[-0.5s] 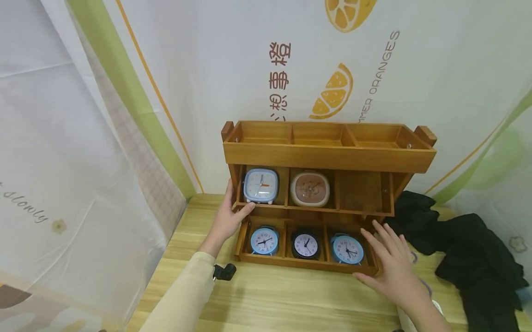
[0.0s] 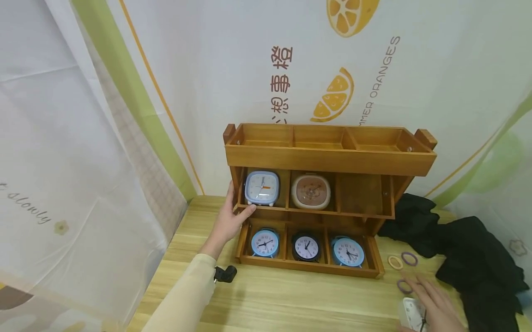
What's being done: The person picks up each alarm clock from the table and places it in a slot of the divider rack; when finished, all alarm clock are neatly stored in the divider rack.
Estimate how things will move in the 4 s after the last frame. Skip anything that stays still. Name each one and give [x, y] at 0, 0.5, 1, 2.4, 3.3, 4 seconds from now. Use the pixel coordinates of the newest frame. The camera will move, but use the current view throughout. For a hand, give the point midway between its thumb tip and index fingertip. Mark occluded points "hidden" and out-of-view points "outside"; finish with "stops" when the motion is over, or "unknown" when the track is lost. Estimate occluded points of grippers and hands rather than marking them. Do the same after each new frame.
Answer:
white square alarm clock: [413, 314] [418, 318] [418, 317] [372, 204] [362, 194] [363, 195]
right hand: [403, 302] [409, 315] [406, 310] [361, 205] [350, 195] [351, 203]

